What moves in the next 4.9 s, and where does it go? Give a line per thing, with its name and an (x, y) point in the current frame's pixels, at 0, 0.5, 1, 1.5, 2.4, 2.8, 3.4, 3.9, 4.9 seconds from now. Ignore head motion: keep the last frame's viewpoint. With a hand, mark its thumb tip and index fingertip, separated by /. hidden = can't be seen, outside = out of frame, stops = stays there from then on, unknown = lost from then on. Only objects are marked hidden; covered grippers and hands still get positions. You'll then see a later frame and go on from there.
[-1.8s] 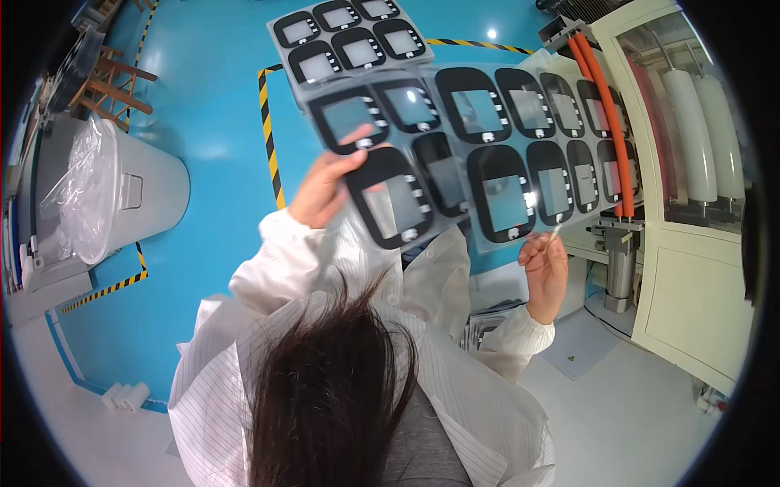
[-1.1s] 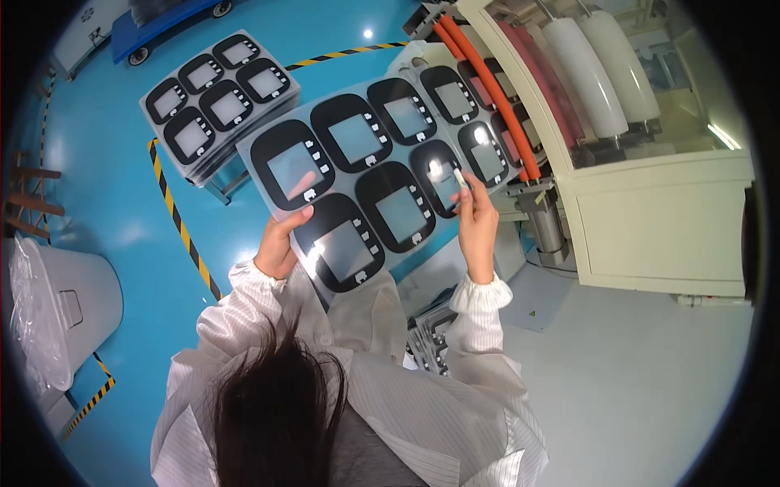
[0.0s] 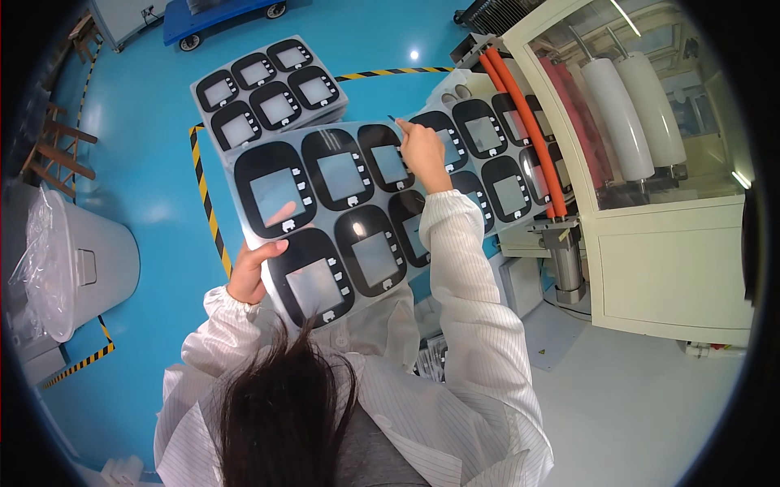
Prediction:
clear sheets with six black panels: (347, 209) (330, 211) (322, 191) (270, 175) (389, 177) (381, 188) (377, 160) (355, 177) (240, 248)
small white-handled knife: (397, 123) (440, 277) (469, 234) (482, 239) (444, 116) (429, 123) (479, 297) (311, 341) (428, 276)
left hand: (284, 245)/(290, 208) (255, 249)/(261, 209) (242, 223)/(251, 192) (193, 221)/(200, 183) (320, 219)/(318, 183) (304, 226)/(304, 190) (277, 212)/(294, 193) (245, 225)/(259, 182) (161, 270)/(181, 227)
right hand: (406, 130)/(401, 122) (449, 271)/(441, 265) (475, 244)/(463, 240) (488, 249)/(471, 246) (450, 129)/(447, 117) (439, 132)/(433, 126) (491, 298)/(479, 287) (323, 341)/(307, 346) (436, 290)/(422, 286)

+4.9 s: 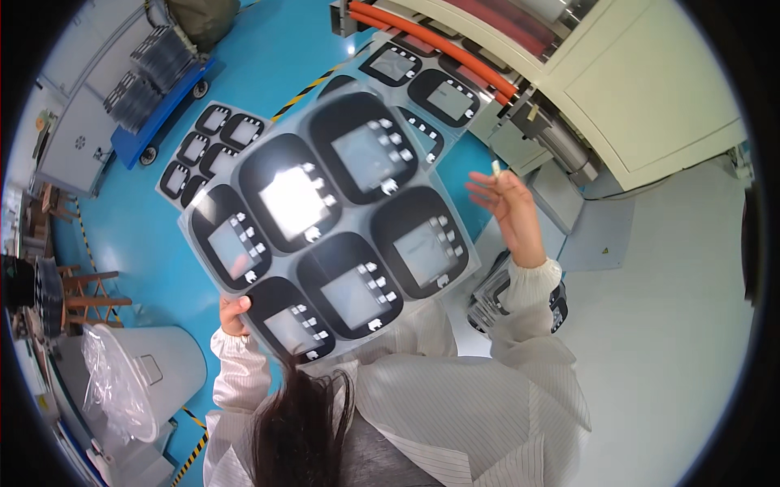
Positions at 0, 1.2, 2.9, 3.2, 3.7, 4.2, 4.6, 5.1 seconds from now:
clear sheets with six black panels: (319, 241) (195, 152) (239, 126) stops
clear sheets with six black panels: (384, 107) (384, 107) (257, 265) (252, 279) (411, 127) (414, 129) (416, 128) (410, 133)
small white-handled knife: (496, 168) (382, 240) (458, 209) (438, 198) (473, 172) (421, 54) (407, 52) (514, 114)
left hand: (249, 302)/(250, 255) (173, 192)/(173, 186) (212, 351)/(198, 318) (209, 365)/(198, 331) (370, 166)/(379, 160) (383, 172)/(367, 155) (384, 168)/(368, 154) (375, 181)/(368, 169)
right hand: (509, 176)/(496, 180) (406, 236)/(389, 237) (463, 222)/(453, 223) (451, 201)/(439, 207) (483, 177)/(471, 185) (428, 58)/(421, 51) (419, 55)/(410, 50) (524, 117)/(512, 112)

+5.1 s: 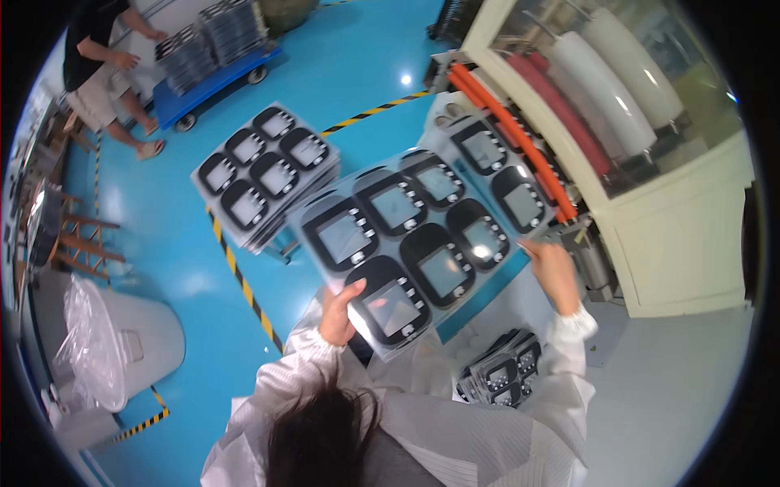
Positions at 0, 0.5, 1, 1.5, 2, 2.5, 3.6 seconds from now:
clear sheets with six black panels: (414, 234) (270, 156) (261, 159) stops
small white-handled knife: (522, 245) (494, 320) (486, 317) (479, 320) (469, 333) (478, 351) (393, 134)
left hand: (361, 284)/(361, 265) (232, 184)/(241, 181) (219, 183)/(211, 187) (296, 206)/(280, 172) (287, 206)/(281, 180) (279, 206)/(271, 183) (274, 208)/(277, 182)
right hand: (530, 251)/(521, 242) (503, 325)/(497, 320) (495, 323)/(489, 316) (489, 326)/(482, 319) (477, 339)/(471, 330) (483, 357)/(477, 353) (411, 134)/(398, 145)

